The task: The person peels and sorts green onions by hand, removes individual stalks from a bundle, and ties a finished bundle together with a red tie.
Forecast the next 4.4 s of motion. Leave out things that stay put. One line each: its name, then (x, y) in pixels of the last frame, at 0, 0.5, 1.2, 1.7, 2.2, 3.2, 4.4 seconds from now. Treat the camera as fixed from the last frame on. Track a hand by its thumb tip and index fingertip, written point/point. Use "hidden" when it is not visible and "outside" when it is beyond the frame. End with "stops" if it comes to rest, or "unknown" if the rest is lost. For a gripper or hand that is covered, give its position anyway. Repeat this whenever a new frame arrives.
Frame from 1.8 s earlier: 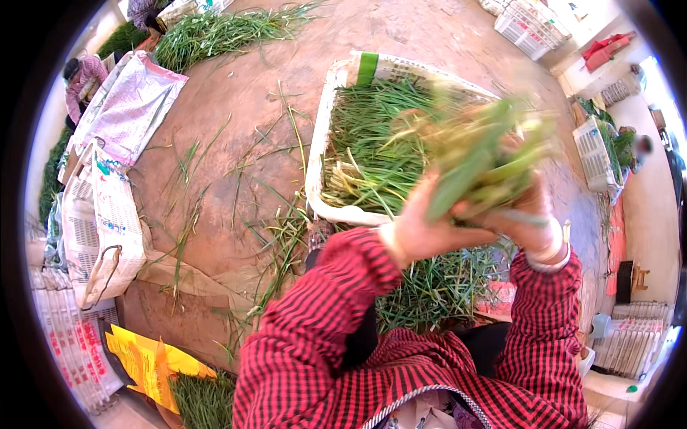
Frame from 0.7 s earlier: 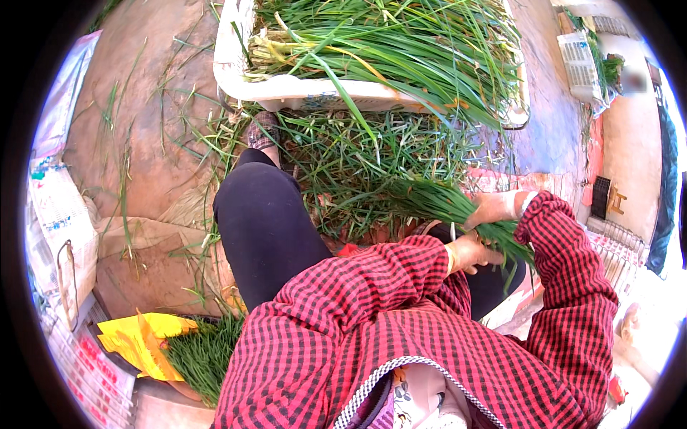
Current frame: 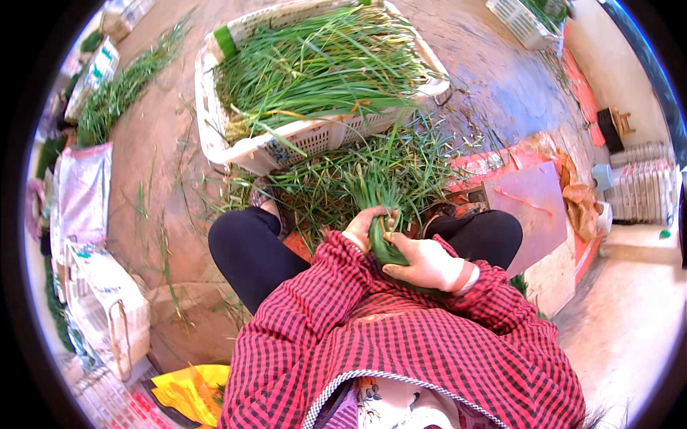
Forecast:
bundle of green onions: (384, 227) (400, 204) (353, 248) (329, 231) (329, 243) (304, 243) (310, 245)
left hand: (386, 205)/(395, 211) (369, 270)/(384, 240) (341, 330)/(347, 294) (333, 309)/(324, 268) (321, 323)/(320, 286) (308, 325)/(301, 288) (311, 318)/(305, 296)
right hand: (389, 264)/(392, 243) (464, 134)/(439, 122) (487, 94)/(474, 104) (380, 157)/(373, 165) (409, 198)/(394, 162) (387, 189)/(380, 199) (374, 194)/(365, 174)

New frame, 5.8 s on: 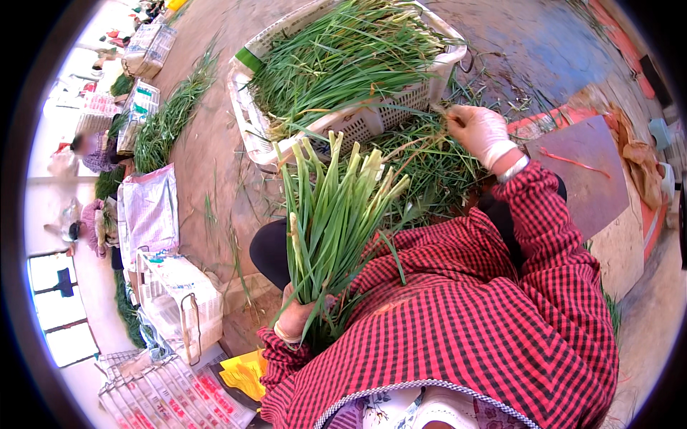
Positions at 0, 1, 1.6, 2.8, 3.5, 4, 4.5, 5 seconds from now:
bundle of green onions: (327, 227) (340, 232) (337, 232) (335, 233) (345, 245) (352, 249) (353, 258) (353, 261)
left hand: (330, 299)/(326, 281) (312, 286)/(310, 245) (294, 274)/(300, 246) (291, 271)/(296, 245) (293, 271)/(307, 248) (294, 275)/(304, 256) (296, 276)/(310, 264) (296, 279)/(307, 266)
right hand: (449, 123)/(453, 121) (410, 198)/(397, 191) (488, 57)/(474, 58) (383, 220)/(394, 206) (376, 204)/(372, 188) (481, 124)/(483, 118) (402, 197)/(394, 185) (429, 216)/(430, 211)

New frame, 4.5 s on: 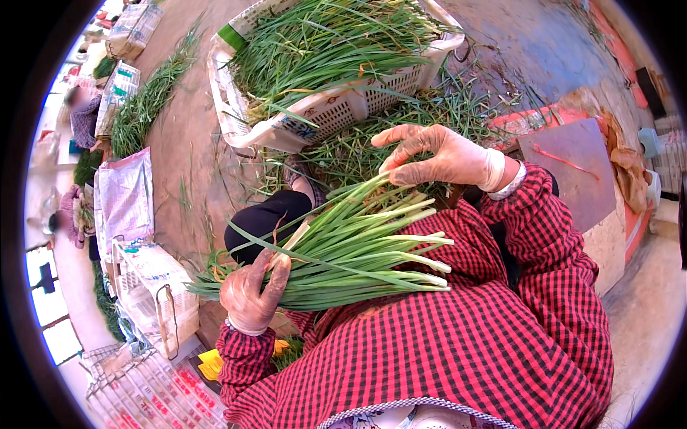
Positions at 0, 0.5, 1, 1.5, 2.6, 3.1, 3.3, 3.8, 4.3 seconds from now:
bundle of green onions: (337, 252) (336, 256) (346, 258) (341, 223) (321, 209) (307, 200) (307, 198) (292, 206) (301, 216)
left hand: (274, 271)/(290, 259) (274, 274)/(286, 261) (285, 272)/(286, 262) (311, 280)/(298, 243) (325, 280)/(325, 246) (318, 275)/(319, 242) (317, 272)/(315, 236) (294, 271)/(309, 251) (297, 293)/(304, 261)
right hand: (396, 188)/(386, 174) (424, 210)/(425, 205) (411, 203)/(395, 191) (395, 191)/(385, 186) (372, 126)/(371, 129) (394, 156)/(399, 131) (365, 167)/(365, 153) (439, 132)/(438, 96) (450, 107)/(442, 99)

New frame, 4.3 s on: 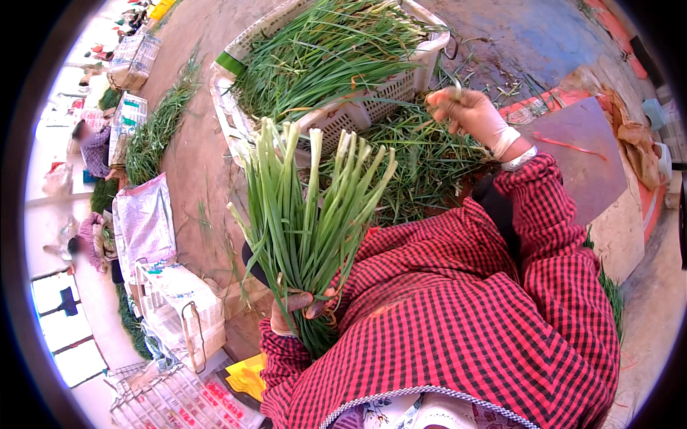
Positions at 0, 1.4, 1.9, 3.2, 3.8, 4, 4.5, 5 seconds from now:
bundle of green onions: (307, 227) (317, 225) (360, 102) (427, 111) (378, 198) (389, 198) (284, 193) (343, 203)
left hand: (309, 298)/(314, 269) (322, 291)/(320, 257) (392, 180)/(347, 139) (341, 154)/(328, 123) (328, 141)/(326, 128) (334, 139)/(333, 129) (231, 138)/(230, 134) (360, 139)/(355, 131)
right hand: (435, 107)/(428, 100) (462, 98)/(468, 82) (351, 146)/(341, 126) (439, 157)/(425, 126) (393, 240)/(382, 165) (383, 228)/(377, 193) (439, 88)/(425, 94) (373, 157)/(374, 144)

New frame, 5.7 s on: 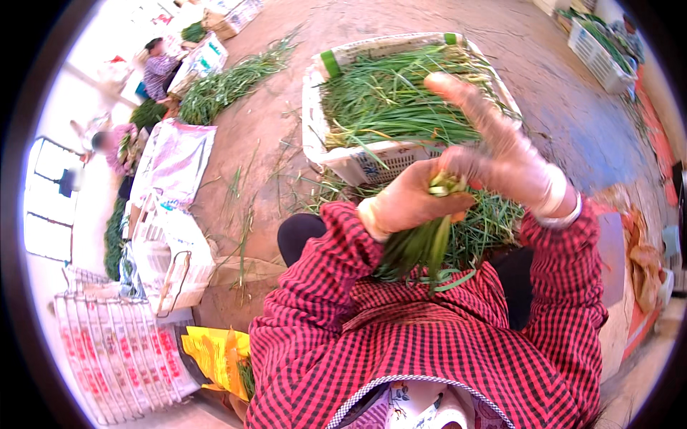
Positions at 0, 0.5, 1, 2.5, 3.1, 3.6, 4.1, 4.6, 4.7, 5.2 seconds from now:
bundle of green onions: (424, 227) (463, 198) (575, 220) (407, 163) (360, 143) (420, 161) (376, 136) (510, 164) (567, 171) (595, 270)
left hand: (467, 198)/(472, 180) (499, 147)/(455, 76) (425, 202)/(426, 197) (345, 70)/(358, 73) (293, 74)/(305, 75) (426, 75)/(431, 83) (350, 47)/(361, 53) (564, 100)/(553, 73) (606, 111)/(584, 72) (409, 127)/(408, 124)
right hand: (441, 168)/(438, 88) (455, 188)/(451, 144) (641, 216)/(633, 198) (464, 208)/(450, 191) (499, 139)/(494, 104) (469, 175)/(468, 164) (477, 256)/(477, 245) (505, 197)/(512, 116) (565, 208)/(569, 152) (592, 253)/(614, 245)

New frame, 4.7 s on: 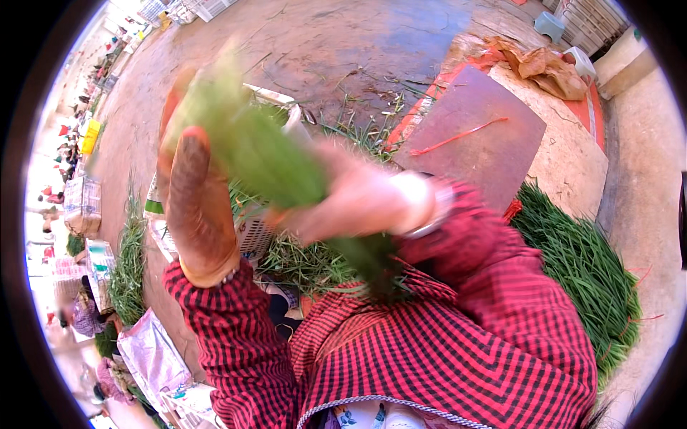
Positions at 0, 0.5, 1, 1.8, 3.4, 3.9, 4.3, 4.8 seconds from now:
bundle of green onions: (284, 172) (489, 140) (469, 118) stops
bundle of green onions: hidden hidden (215, 233) (228, 232) (189, 239) (191, 245) (112, 212) (156, 280)
left hand: (195, 125)/(199, 77) (217, 221)/(219, 214) (191, 292)/(187, 290) (195, 291)/(191, 290) (197, 245)/(195, 237) (184, 251)/(186, 236) (121, 282)/(68, 208) (192, 268)/(191, 231)
right hand: (297, 223)/(265, 156) (474, 128)/(489, 99) (263, 173)/(237, 149) (237, 252)/(221, 242) (198, 247)/(183, 232) (205, 252)/(189, 228) (140, 178)/(131, 164) (198, 335)/(108, 239)

